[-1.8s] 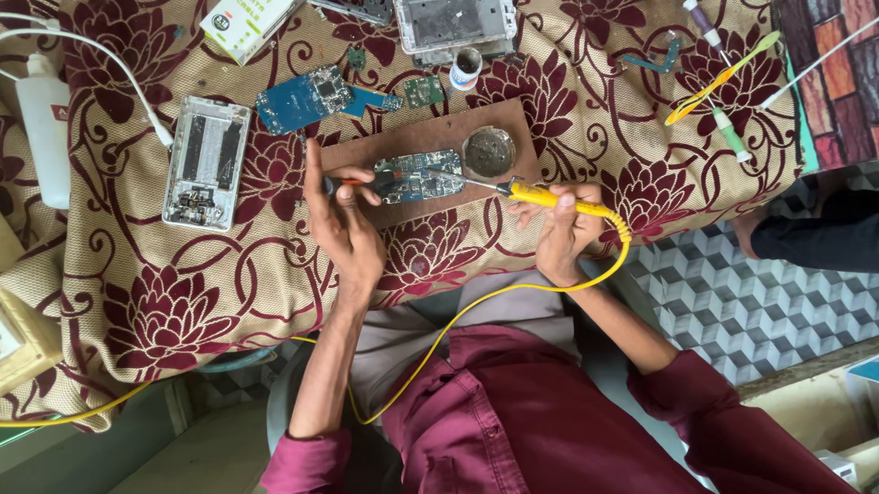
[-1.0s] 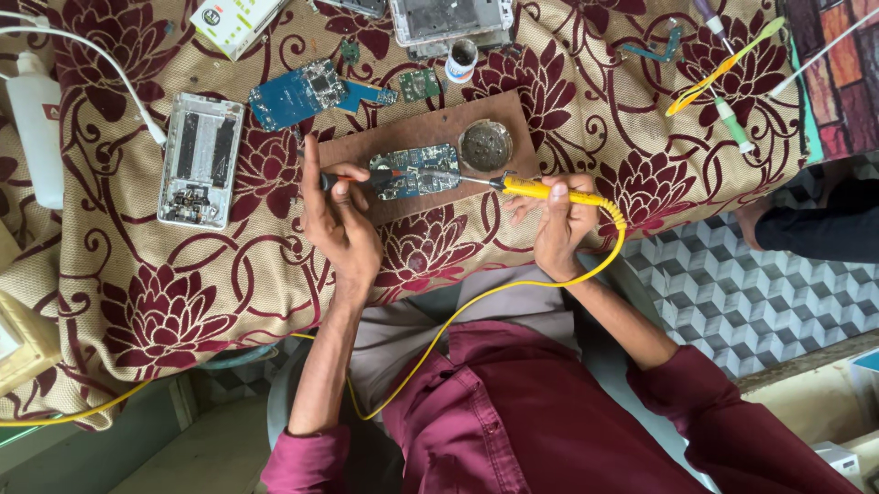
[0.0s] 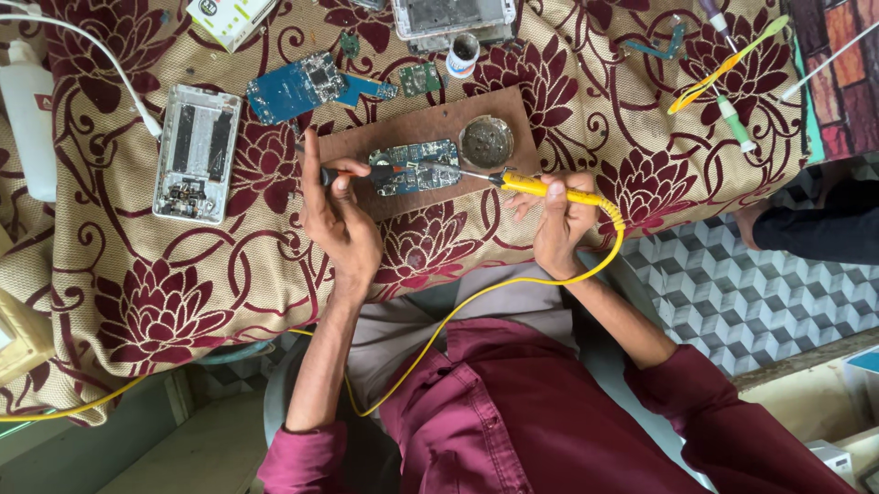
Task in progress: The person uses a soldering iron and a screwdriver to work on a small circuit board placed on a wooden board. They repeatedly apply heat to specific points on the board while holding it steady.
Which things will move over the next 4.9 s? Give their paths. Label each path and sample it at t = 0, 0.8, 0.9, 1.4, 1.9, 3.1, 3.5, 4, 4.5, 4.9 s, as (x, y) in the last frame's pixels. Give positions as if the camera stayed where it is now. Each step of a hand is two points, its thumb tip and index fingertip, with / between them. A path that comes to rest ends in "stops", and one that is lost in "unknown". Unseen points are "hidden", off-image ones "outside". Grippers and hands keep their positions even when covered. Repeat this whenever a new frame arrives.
yellow soldering iron: (526, 185) (525, 188) (525, 184) (525, 187) (520, 187) (507, 186) stops
left hand: (337, 172)/(306, 132) (341, 172)/(307, 133) (339, 171)/(305, 132) (337, 170)/(304, 132) (335, 170)/(300, 131) (317, 175)/(286, 140) stops
right hand: (559, 186)/(551, 183) (559, 188)/(551, 185) (560, 189)/(551, 184) (558, 190)/(549, 185) (554, 190)/(546, 185) (533, 195)/(531, 181) stops

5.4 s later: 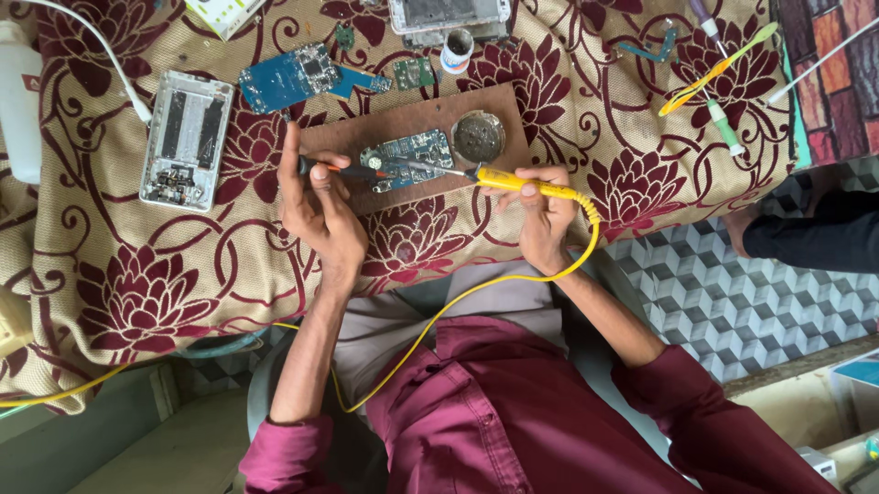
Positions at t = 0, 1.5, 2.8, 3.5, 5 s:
yellow soldering iron: (500, 180) (576, 144) (571, 148) (561, 159) (560, 153)
black and orange screwdriver: (341, 170) (328, 146) stops
left hand: (317, 162)/(286, 124) (415, 207)/(398, 164) (404, 148)/(399, 137) (374, 166)/(391, 166) (368, 157)/(382, 136)
right hand: (528, 186)/(525, 174) (616, 155)/(597, 144) (612, 156)/(593, 147) (604, 164)/(587, 156) (601, 157)/(581, 153)

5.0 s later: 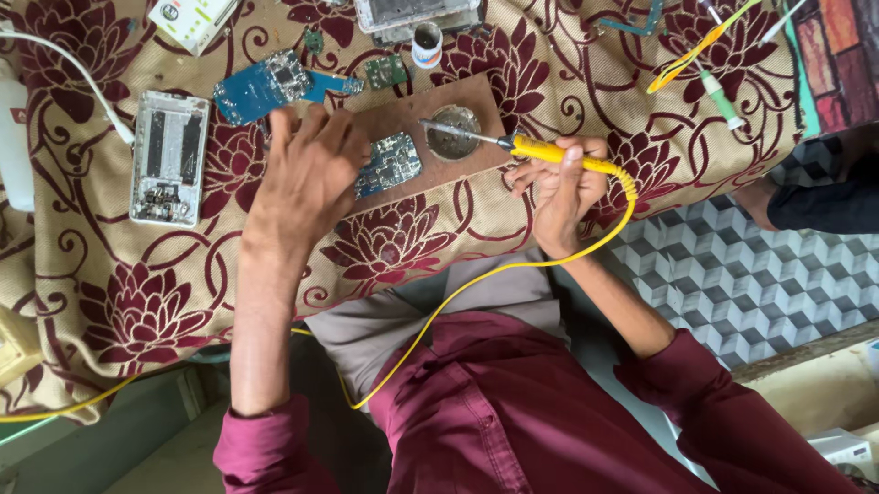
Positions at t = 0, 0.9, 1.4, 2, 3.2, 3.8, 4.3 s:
yellow soldering iron: (537, 150) (533, 156) (526, 160) (525, 165) (528, 159) (544, 151) (540, 153)
left hand: (342, 167)/(353, 146) (363, 196)/(365, 181) (358, 201)/(374, 179) (363, 194)/(369, 179) (359, 186)/(373, 173) (353, 193)/(363, 178) (357, 208)/(366, 180)

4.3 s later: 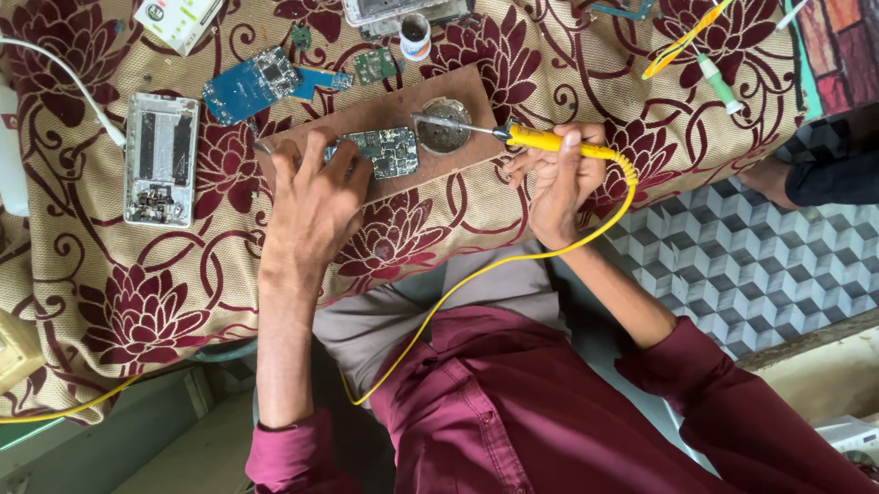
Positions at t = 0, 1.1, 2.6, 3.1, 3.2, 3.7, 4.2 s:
left hand: (349, 200)/(357, 171) (355, 187)/(361, 170) (397, 201)/(376, 169) (395, 203)/(366, 164) (406, 216)/(354, 169) (358, 214)/(373, 192) (361, 191)/(366, 187)

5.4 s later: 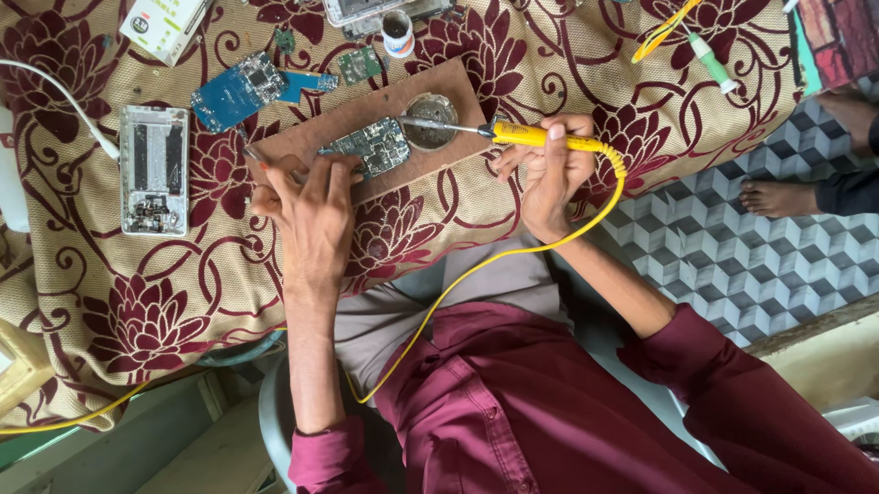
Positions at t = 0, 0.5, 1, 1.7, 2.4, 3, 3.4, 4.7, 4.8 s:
black and orange screwdriver: (260, 162) (260, 162) (260, 162) (260, 162) (260, 162) (224, 214) (240, 189) (233, 197) (231, 197)
left hand: (338, 183)/(348, 162) (333, 187)/(354, 167) (336, 195)/(358, 171) (351, 216)/(356, 168) (329, 215)/(280, 220) (227, 223)/(227, 215) (229, 198)/(251, 174) (245, 192)/(267, 175) (262, 181)/(262, 169)
right hand: (563, 127)/(547, 127) (567, 128)/(553, 123) (566, 127)/(550, 125) (573, 127)/(557, 121) (566, 131)/(552, 131) (560, 135)/(559, 131) (566, 134)/(564, 131) (549, 118)/(550, 123) (546, 118)/(548, 125)

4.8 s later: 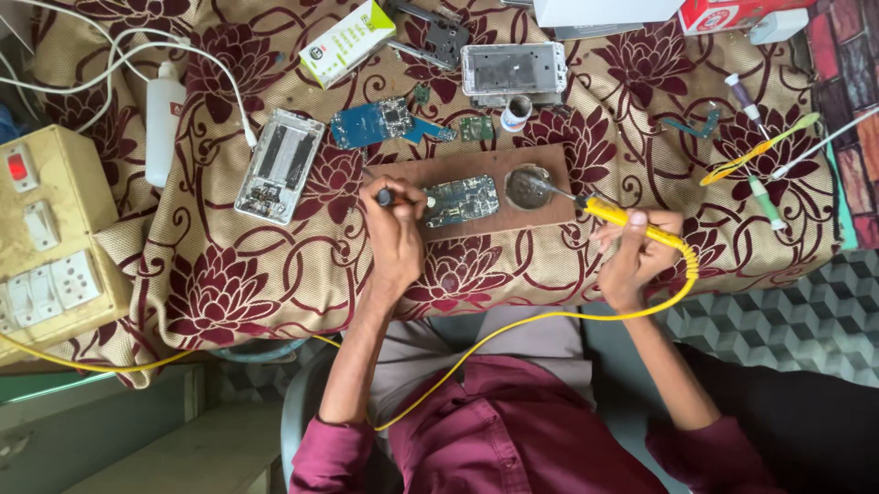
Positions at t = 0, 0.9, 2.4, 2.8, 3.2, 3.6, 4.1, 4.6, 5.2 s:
yellow soldering iron: (606, 211) (606, 207) (613, 207) (605, 224) (563, 231) (563, 225) (561, 227) (556, 227) (555, 222)
black and orange screwdriver: (396, 199) (386, 199) (387, 211) (386, 213) (388, 220) (392, 213) (394, 212) (388, 215) (389, 205)
left hand: (402, 196)/(401, 188) (399, 191)/(377, 151) (403, 202)/(371, 163) (394, 204)/(363, 165) (401, 214)/(365, 180) (402, 205)/(371, 169) stops
right hand: (639, 215)/(635, 221) (640, 206)/(639, 214) (641, 212)/(639, 219) (652, 220)/(634, 217) (600, 231)/(580, 230) (599, 224)/(580, 223) (596, 224)/(578, 226) (590, 224)/(574, 226) (586, 228)/(573, 230)

